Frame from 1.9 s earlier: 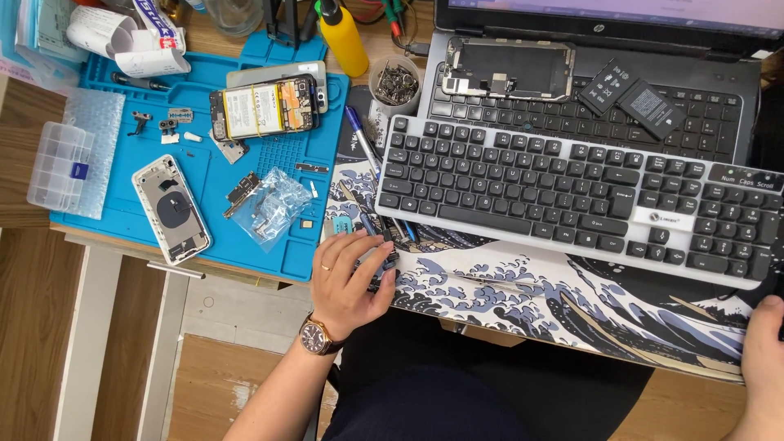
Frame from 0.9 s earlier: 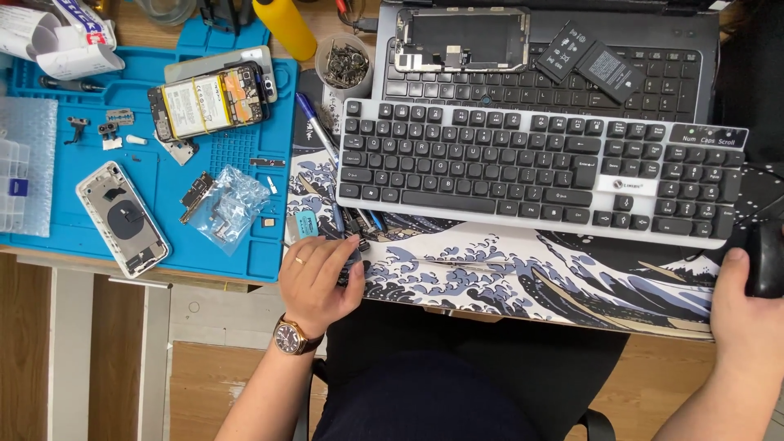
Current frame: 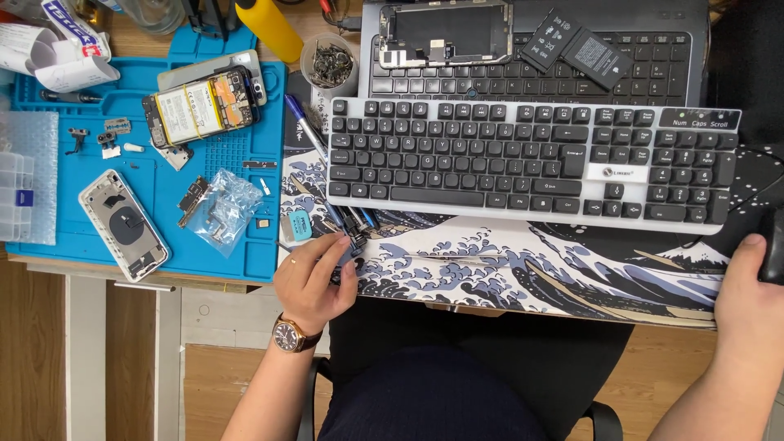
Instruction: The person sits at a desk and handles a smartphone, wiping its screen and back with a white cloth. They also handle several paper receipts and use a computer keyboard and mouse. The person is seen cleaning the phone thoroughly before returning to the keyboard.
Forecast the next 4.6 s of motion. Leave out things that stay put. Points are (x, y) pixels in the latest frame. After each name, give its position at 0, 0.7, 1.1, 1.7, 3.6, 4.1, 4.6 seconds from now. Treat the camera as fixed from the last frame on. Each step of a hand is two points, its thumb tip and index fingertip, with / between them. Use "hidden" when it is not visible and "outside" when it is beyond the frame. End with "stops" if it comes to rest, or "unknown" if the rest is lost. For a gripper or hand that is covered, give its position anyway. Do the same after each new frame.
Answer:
black computer mouse: (773, 245) outside outside outside (778, 242) (772, 243) (766, 244)
right hand: (758, 237)/(755, 273) outside outside (780, 237)/outside (764, 242)/outside unknown

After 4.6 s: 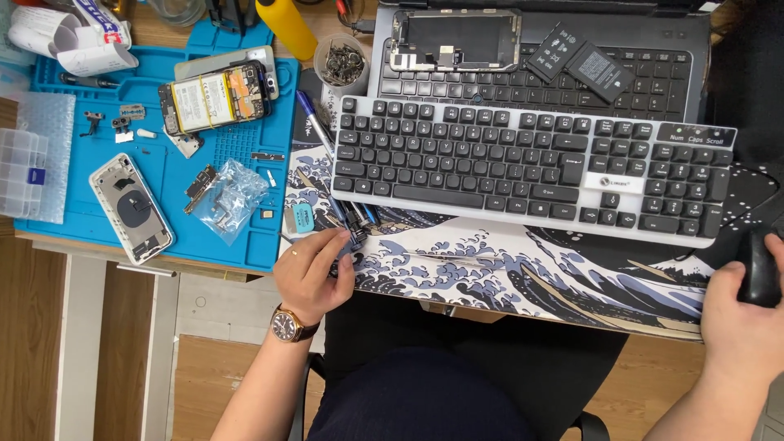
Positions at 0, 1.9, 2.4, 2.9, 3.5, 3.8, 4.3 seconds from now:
white paper receipt: hidden outside (632, 349) (592, 419) (390, 343) (339, 364) (318, 368)
white paper receipt: hidden hidden hidden hidden (466, 351) (516, 356) (417, 379)
black computer mouse: (760, 265) hidden (782, 277) (782, 277) hidden hidden hidden
right hand: (742, 270)/(772, 241) outside outside unknown

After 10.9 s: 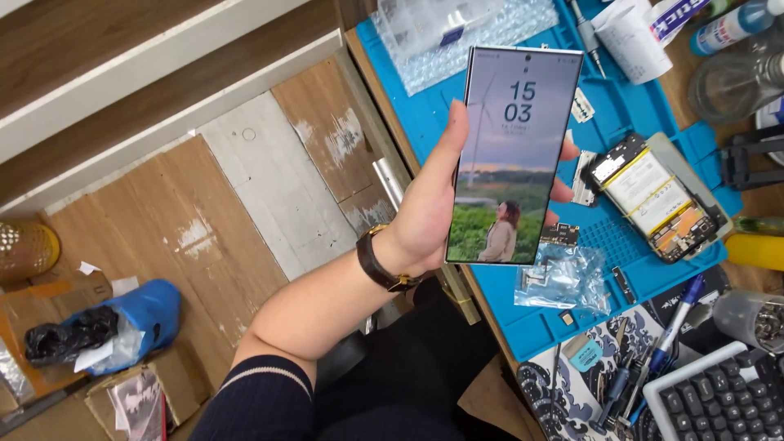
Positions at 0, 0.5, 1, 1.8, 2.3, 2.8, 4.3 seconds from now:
light green smartphone: (511, 157) (528, 186) (622, 345) outside outside outside outside
left hand: (459, 108)/(560, 117) (466, 141)/(577, 147) (574, 290)/(681, 319) outside outside outside outside

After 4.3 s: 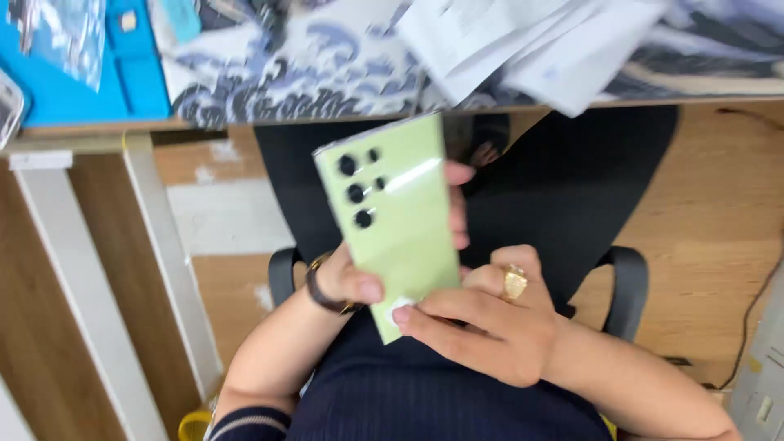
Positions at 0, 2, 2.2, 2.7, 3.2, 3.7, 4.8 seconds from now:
light green smartphone: (394, 220) hidden (648, 335) hidden hidden hidden hidden
small white cleaning cloth: (402, 307) hidden hidden outside stops

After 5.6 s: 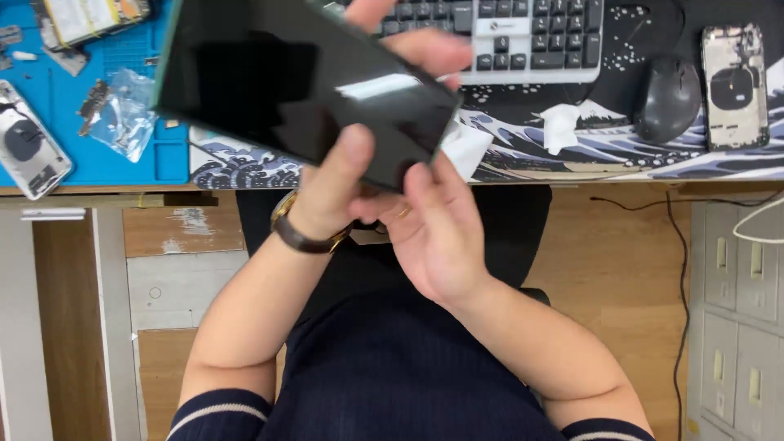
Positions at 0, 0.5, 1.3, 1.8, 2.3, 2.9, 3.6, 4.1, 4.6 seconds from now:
light green smartphone: (306, 92) (313, 122) (408, 179) (387, 142) (428, 298) (432, 287) (381, 245) (413, 210) (459, 82)
green phone case with lettering: (306, 96) (313, 124) (408, 179) (387, 144) (428, 298) (435, 289) (383, 252) (416, 219) (461, 94)
small white cleaning cloth: (560, 127) (564, 123) (396, 123) (397, 166) (476, 258) (457, 241) (407, 246) (407, 241) (567, 166)
left hand: (353, 142)/(385, 98) (227, 118)/(388, 82) (368, 130)/(452, 177) (325, 115)/(437, 145) (387, 267)/(423, 299) (424, 339)/(456, 260) (359, 294)/(427, 257) (388, 248)/(451, 178) (437, 108)/(501, 17)
right hand: (425, 167)/(403, 161) (557, 125)/(559, 117) (393, 106)/(397, 117) (405, 149)/(405, 164) (484, 253)/(476, 247) (462, 246)/(467, 242) (420, 245)/(419, 242) (420, 259)/(407, 257) (583, 194)/(562, 184)

